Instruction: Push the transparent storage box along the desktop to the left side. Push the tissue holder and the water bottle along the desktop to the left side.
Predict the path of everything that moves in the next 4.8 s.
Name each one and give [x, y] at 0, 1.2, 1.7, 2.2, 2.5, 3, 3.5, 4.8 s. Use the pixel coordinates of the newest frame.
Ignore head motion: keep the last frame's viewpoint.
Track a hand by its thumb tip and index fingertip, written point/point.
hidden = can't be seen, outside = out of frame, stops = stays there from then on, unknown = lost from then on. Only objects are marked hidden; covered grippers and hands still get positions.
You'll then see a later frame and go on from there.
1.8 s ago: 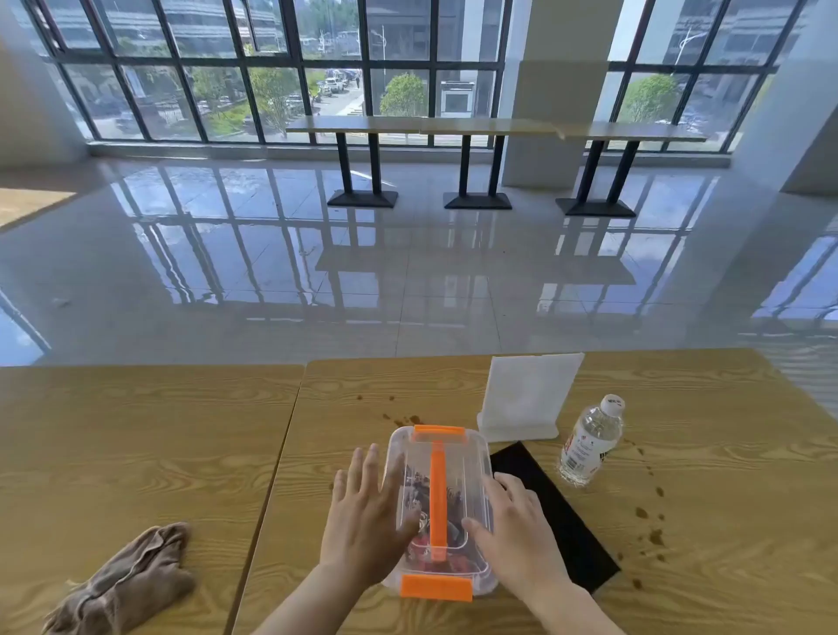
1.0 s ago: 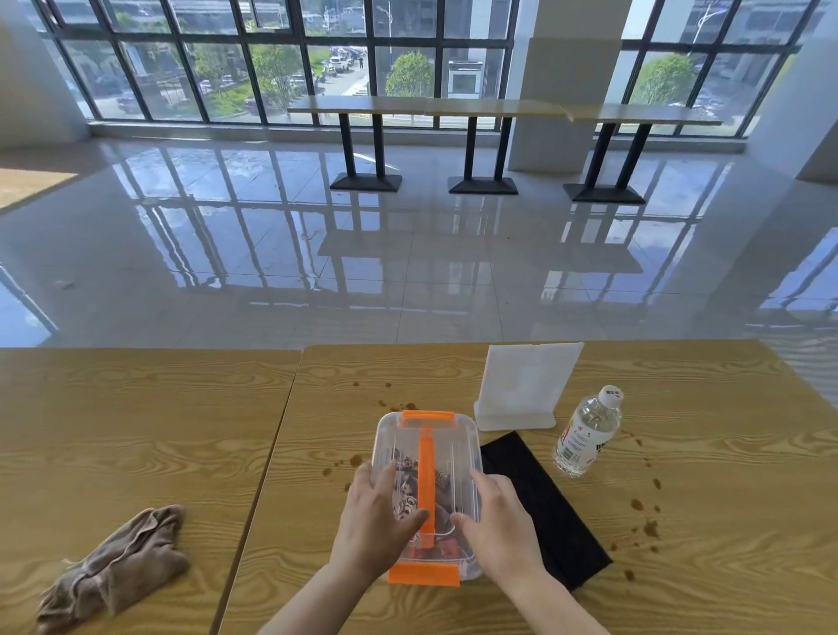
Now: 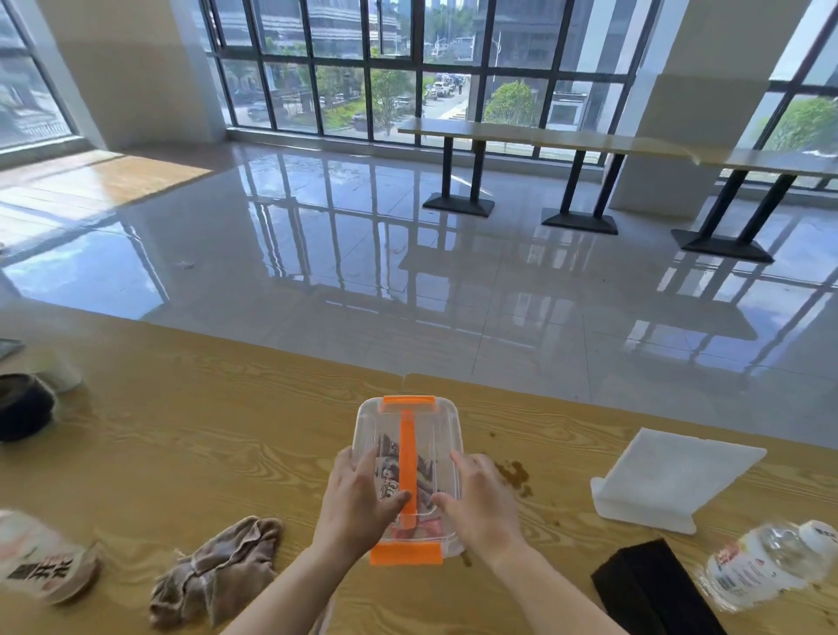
transparent storage box with orange handle: [407, 479] [224, 418] stops
white tissue holder stand: [668, 481] [668, 481] [668, 481] [668, 481] [668, 481] [668, 481] [668, 481] [462, 417]
clear water bottle with white cap: [766, 566] [766, 566] [766, 566] [766, 566] [766, 566] [766, 566] [766, 566] [559, 443]
left hand: [409, 490]/[380, 444] [208, 406]/[187, 389] [240, 399]/[223, 370] [320, 407]/[309, 366] [404, 427]/[400, 379] [574, 457]/[571, 399] [672, 458]/[668, 424] [435, 383]/[441, 389]
right hand: [434, 492]/[448, 441] [225, 407]/[238, 381] [246, 400]/[264, 374] [339, 409]/[357, 376] [443, 422]/[464, 390] [656, 466]/[678, 433] [792, 515]/[798, 485] [581, 402]/[572, 388]

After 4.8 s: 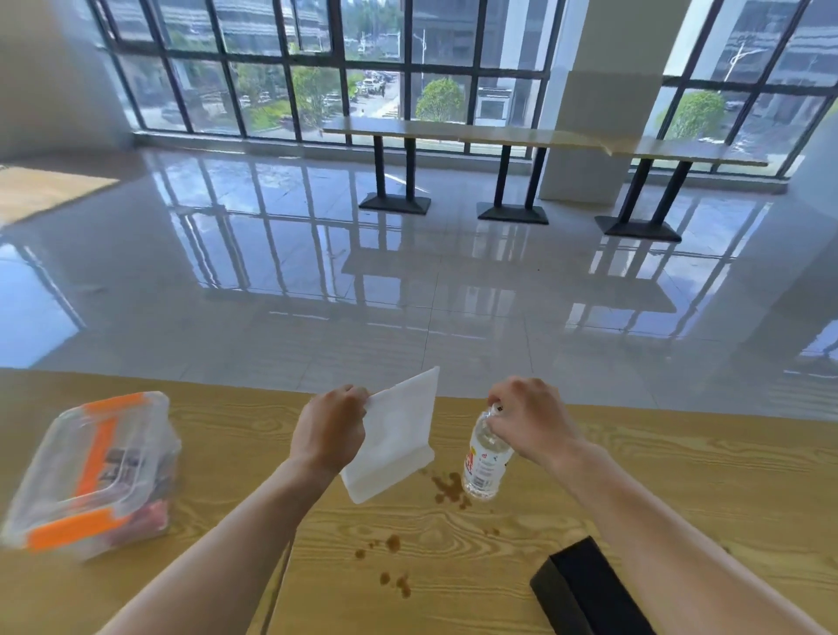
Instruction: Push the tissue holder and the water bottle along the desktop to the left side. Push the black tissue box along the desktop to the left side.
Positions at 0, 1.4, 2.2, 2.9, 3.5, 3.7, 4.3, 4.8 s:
white tissue holder stand: [393, 436] [225, 409] [228, 388] [216, 408] stops
clear water bottle with white cap: [487, 454] [273, 405] [270, 399] stops
black tissue box: [592, 596] [592, 596] [592, 596] [592, 596] [592, 596] [592, 596] outside [566, 604]
left hand: [350, 412]/[357, 418] [158, 395]/[164, 399] [205, 401]/[190, 367] [340, 444]/[330, 399] [538, 577]/[553, 509] [575, 621]/[609, 550] [586, 616]/[632, 582] [537, 595]/[566, 545]
right hand: [499, 415]/[490, 400] [255, 365]/[249, 360] [264, 367]/[263, 351] [398, 439]/[406, 412] [597, 599]/[632, 551] outside/[667, 599] outside/[659, 615] outside/[593, 567]

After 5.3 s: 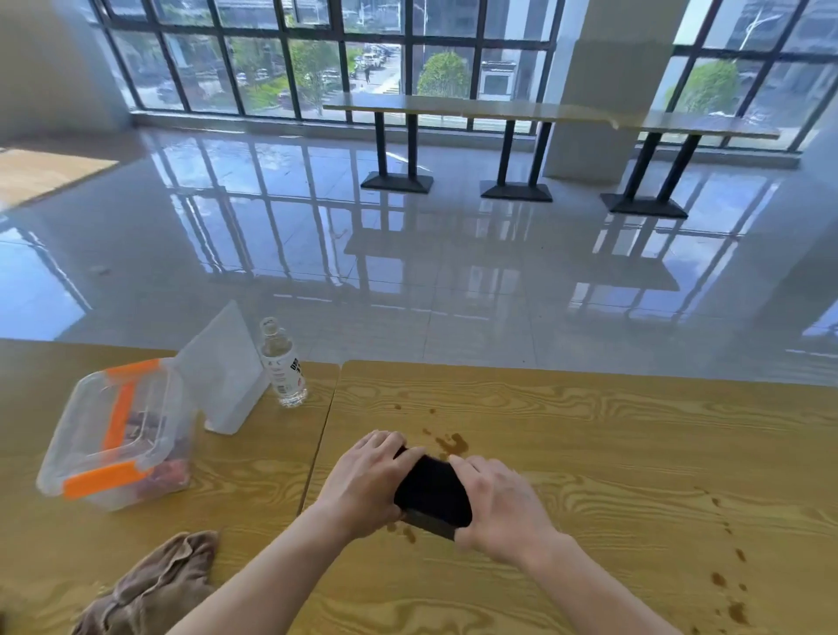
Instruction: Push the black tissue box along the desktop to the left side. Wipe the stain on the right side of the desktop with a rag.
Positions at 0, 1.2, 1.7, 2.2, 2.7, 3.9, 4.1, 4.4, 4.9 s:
black tissue box: [432, 494] [253, 445] [253, 444] [247, 442] stops
brown rag: [151, 587] [151, 587] [151, 587] [151, 587] [156, 584] [287, 567] [373, 587] [494, 625] [509, 619]
left hand: [407, 504]/[423, 449] [242, 482]/[212, 439] [238, 480]/[213, 436] [229, 477]/[208, 441] [151, 584]/[130, 552] [275, 585]/[279, 558] [364, 606]/[367, 580] outside/[473, 618] [452, 613]/[457, 569]
right hand: [453, 524]/[450, 450] [273, 434]/[244, 409] [274, 421]/[242, 397] [262, 431]/[248, 398] [217, 516]/[197, 493] [299, 578]/[293, 551] [387, 608]/[380, 572] outside/[496, 612] outside/[477, 581]

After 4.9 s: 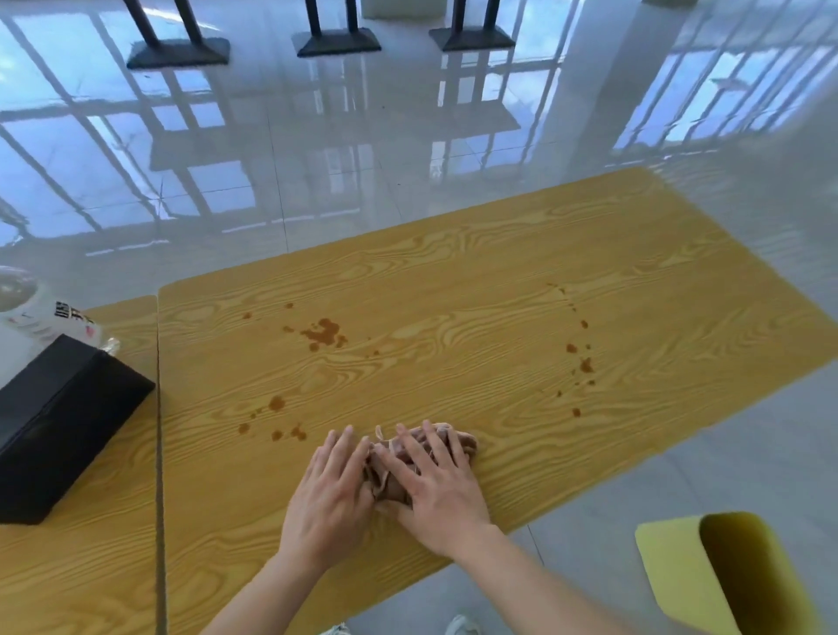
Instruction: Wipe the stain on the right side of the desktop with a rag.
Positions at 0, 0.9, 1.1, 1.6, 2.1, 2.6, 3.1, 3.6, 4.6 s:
brown rag: [416, 461] [546, 440] [576, 403] [558, 408] [590, 411] [617, 363] [608, 340] [615, 329] [558, 306]
left hand: [366, 481]/[363, 443] [469, 405]/[463, 369] [471, 405]/[465, 368] [499, 374]/[489, 343] [501, 372]/[490, 339] [499, 371]/[491, 339] [500, 370]/[490, 338] [505, 348]/[493, 318] [505, 349]/[491, 320]
right hand: [380, 497]/[380, 444] [522, 459]/[518, 423] [545, 403]/[554, 371] [530, 419]/[528, 386] [566, 426]/[562, 394] [588, 366]/[595, 339] [576, 338]/[585, 314] [582, 326]/[590, 304] [533, 317]/[534, 291]

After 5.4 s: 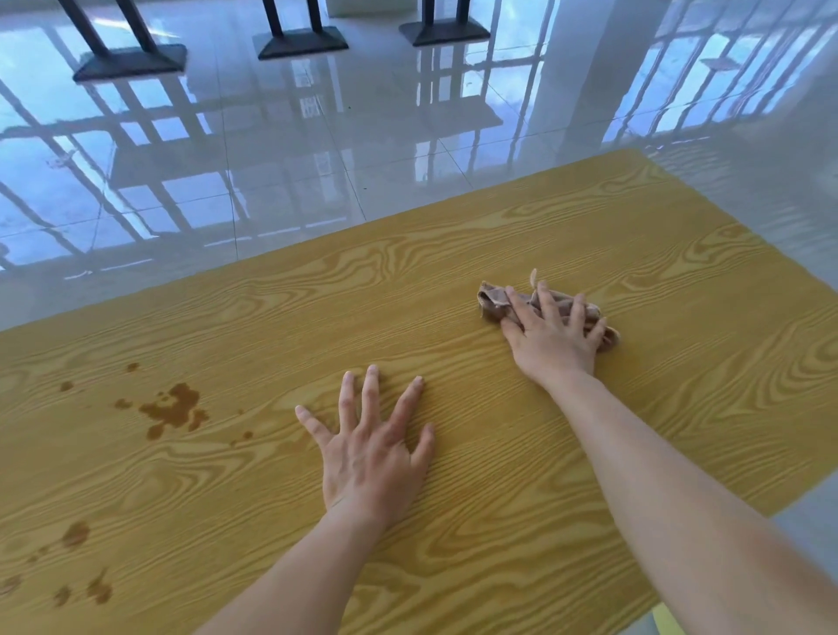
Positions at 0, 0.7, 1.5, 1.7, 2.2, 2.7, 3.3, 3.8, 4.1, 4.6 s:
brown rag: [546, 314] [462, 330] [418, 407] [374, 434] [275, 537] [181, 577] [100, 577] [124, 501] [129, 548] [71, 547]
left hand: [432, 420]/[418, 373] [433, 421]/[415, 375] [360, 510]/[340, 462] outside/[115, 616] outside outside outside outside outside outside
right hand: [503, 318]/[509, 289] [437, 352]/[423, 318] [388, 444]/[366, 404] [352, 474]/[321, 439] [263, 599]/[219, 564] outside/[118, 602] outside/[22, 590] [65, 554]/[56, 507] [94, 600]/[71, 553] [21, 604]/[7, 548]

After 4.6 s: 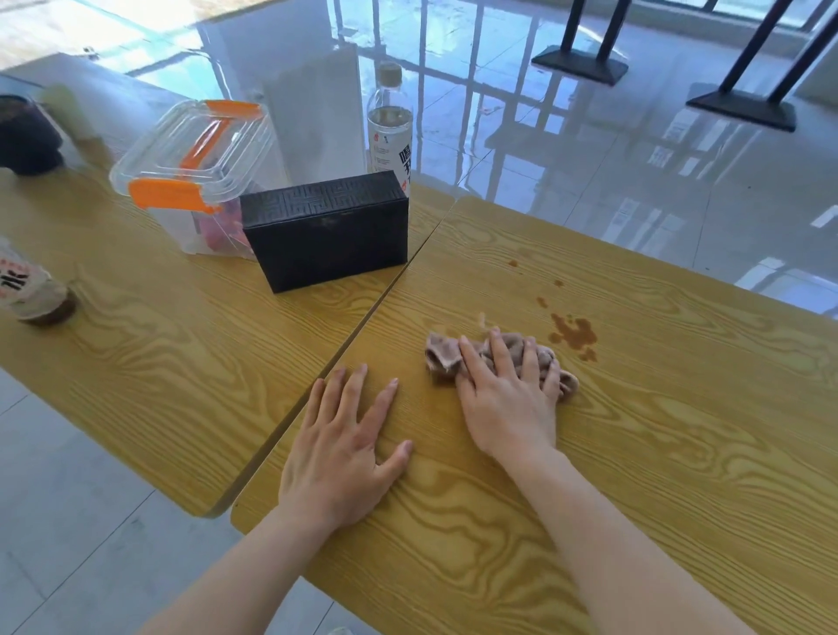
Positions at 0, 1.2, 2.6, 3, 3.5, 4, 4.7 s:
brown rag: [500, 363] [634, 382] [617, 334] [591, 337] [614, 303] [576, 276] [513, 247]
left hand: [411, 438]/[391, 372] [477, 370]/[453, 321] [476, 368]/[455, 319] [476, 358]/[456, 317] [477, 337]/[460, 288] stops
right hand: [464, 369]/[469, 332] [602, 392]/[596, 357] [583, 333]/[585, 304] [561, 346]/[560, 314] [580, 306]/[583, 281] [543, 277]/[546, 254] [483, 249]/[483, 227]

